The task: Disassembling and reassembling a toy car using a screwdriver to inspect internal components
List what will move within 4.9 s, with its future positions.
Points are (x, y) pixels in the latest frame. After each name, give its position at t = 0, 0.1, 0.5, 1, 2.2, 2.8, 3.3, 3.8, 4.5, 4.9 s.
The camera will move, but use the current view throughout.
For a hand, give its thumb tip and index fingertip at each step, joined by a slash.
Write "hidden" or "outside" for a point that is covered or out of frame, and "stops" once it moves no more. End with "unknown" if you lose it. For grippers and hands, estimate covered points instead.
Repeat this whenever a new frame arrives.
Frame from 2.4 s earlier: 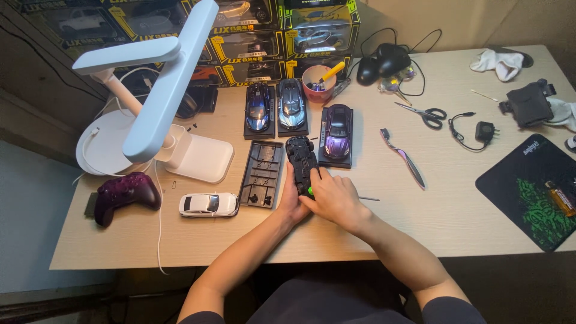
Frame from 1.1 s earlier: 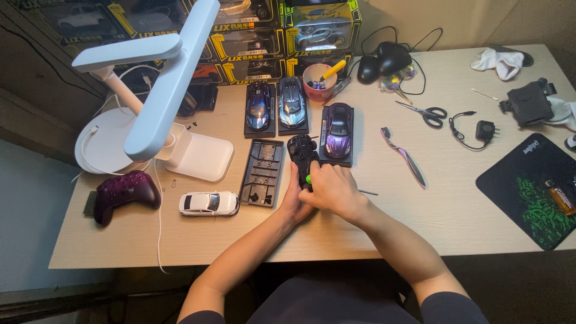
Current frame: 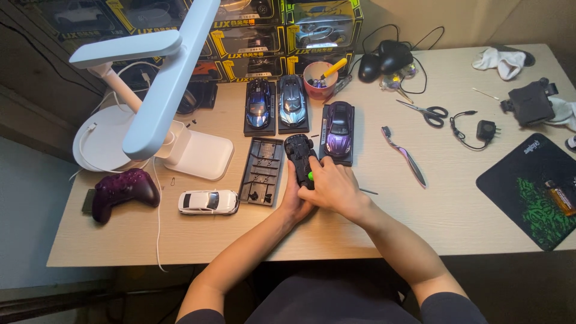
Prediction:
green-handled screwdriver: (312, 176) (312, 177) (320, 172) (347, 116) (335, 118) (333, 123) (336, 123) (332, 119) (329, 125) (328, 120)
black toy car chassis: (301, 158) (300, 159) (301, 162) (302, 165) (316, 172) stops
left hand: (290, 158)/(316, 161) (290, 158)/(315, 160) (282, 157)/(313, 159) (281, 157)/(315, 164) (300, 161)/(328, 178) stops
right hand: (301, 188)/(312, 160) (301, 188)/(312, 161) (304, 178)/(313, 161) (338, 106)/(346, 118) (327, 118)/(336, 109) (335, 111)/(341, 110) (335, 109)/(343, 110) (325, 112)/(337, 110) stops

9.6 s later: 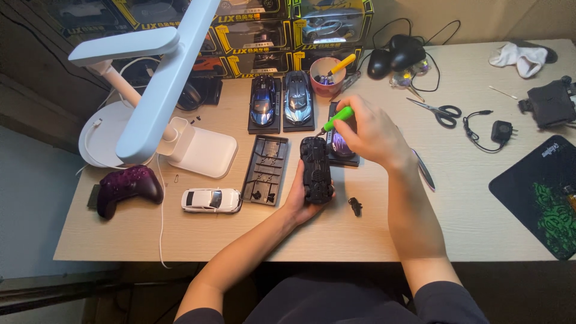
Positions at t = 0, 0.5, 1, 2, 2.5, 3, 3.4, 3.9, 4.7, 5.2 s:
green-handled screwdriver: (335, 120) (332, 117) (352, 109) (350, 118) (352, 118) (353, 118) (307, 145) (297, 172) (298, 167) (290, 160)
black toy car chassis: (316, 170) (312, 168) (276, 167) (266, 151) (261, 142) (243, 139) (251, 135) (286, 126) (291, 117) (235, 135)
black toy car body shell: hidden hidden hidden (265, 156) (247, 139) (253, 134) (258, 129) (266, 123) (269, 112) (222, 130)
left hand: (299, 160)/(327, 175) (293, 159)/(325, 171) (253, 158)/(288, 161) (272, 167)/(250, 144) (258, 144)/(244, 139) (219, 129)/(253, 134) (222, 129)/(262, 131) (278, 134)/(247, 110) (282, 127)/(253, 101) (222, 131)/(229, 128)
right hand: (335, 123)/(341, 112) (334, 115)/(336, 108) (347, 100)/(356, 103) (343, 111)/(354, 112) (345, 112)/(355, 112) (349, 107)/(357, 109) (292, 146)/(294, 146) (283, 156)/(268, 146) (281, 151)/(272, 145) (276, 148)/(269, 139)

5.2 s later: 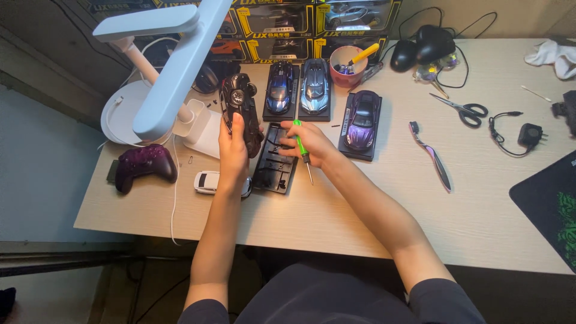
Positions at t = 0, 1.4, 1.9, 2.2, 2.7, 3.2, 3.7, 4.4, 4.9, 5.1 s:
green-handled screwdriver: (302, 148) (364, 172) (394, 161) (418, 146) (398, 144) (394, 136) (387, 133) (407, 138) stops
black toy car chassis: (248, 115) hidden (344, 176) stops
black toy car body shell: (237, 112) (344, 177) (338, 168) (348, 193) (311, 222) (317, 218) stops
left hand: (237, 113)/(243, 111) (345, 194)/(344, 158) (340, 184)/(329, 151) (346, 208)/(344, 175) (312, 236)/(308, 207) (322, 237)/(317, 204) stops
right hand: (289, 135)/(283, 125) (353, 198)/(352, 159) (370, 173)/(377, 144) (411, 153)/(419, 128) (392, 144)/(402, 133) (389, 140)/(392, 131) (389, 138)/(388, 128) (345, 151)/(353, 126) (344, 138)/(357, 108) (354, 134)/(366, 109)

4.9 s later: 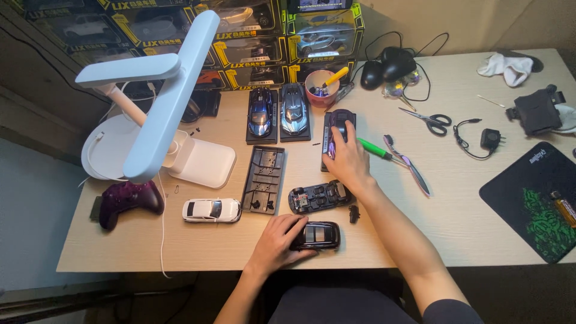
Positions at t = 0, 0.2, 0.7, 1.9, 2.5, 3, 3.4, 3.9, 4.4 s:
black toy car chassis: (320, 196) (320, 196) (320, 196) (324, 210) (330, 191) (325, 179) (322, 189) stops
black toy car seat insert: (324, 194) (324, 194) (324, 194) (321, 196) (330, 178) (328, 167) (328, 176) (321, 172) (325, 172)
purple model car on display base: (339, 139) (345, 136) (359, 120) stops
left hand: (315, 252)/(306, 218) (315, 252)/(306, 218) (316, 253)/(307, 218) (314, 224)/(301, 197) (323, 184)/(308, 158) (322, 177)/(312, 151) (325, 191)/(312, 154) (319, 185)/(305, 152) (318, 185)/(307, 147)
right hand: (326, 156)/(335, 127) (334, 151)/(343, 127) (344, 132)/(363, 109) (323, 211)/(319, 188) (330, 189)/(327, 171) (325, 178)/(327, 160) (328, 188)/(323, 169) (329, 183)/(317, 161) (332, 185)/(324, 161)

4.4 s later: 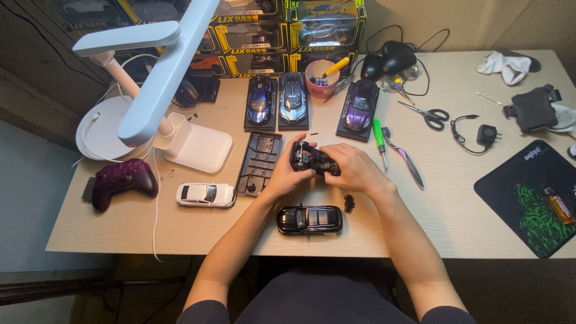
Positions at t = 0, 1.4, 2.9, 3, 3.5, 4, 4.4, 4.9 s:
black toy car chassis: (314, 160) (306, 149) (304, 149) (304, 149) (297, 146) (293, 146) (294, 148) (298, 150)
black toy car seat insert: (321, 160) (312, 150) (308, 152) (309, 152) (316, 149) (329, 152) stops
purple and gray toothbrush: (403, 155) (403, 155) (403, 155) (403, 155) (403, 155) (403, 155) (403, 155) (404, 131)
left hand: (313, 173)/(304, 135) (298, 155)/(292, 141) (308, 159)/(304, 132) (307, 160)/(304, 133) (299, 157)/(303, 136) (283, 139)/(302, 135) stops
right hand: (327, 173)/(321, 149) (322, 169)/(323, 143) (322, 168)/(314, 151) (322, 167)/(312, 152) (332, 156)/(321, 144) (343, 170)/(334, 157) (353, 155)/(347, 144) (402, 133)/(401, 132)

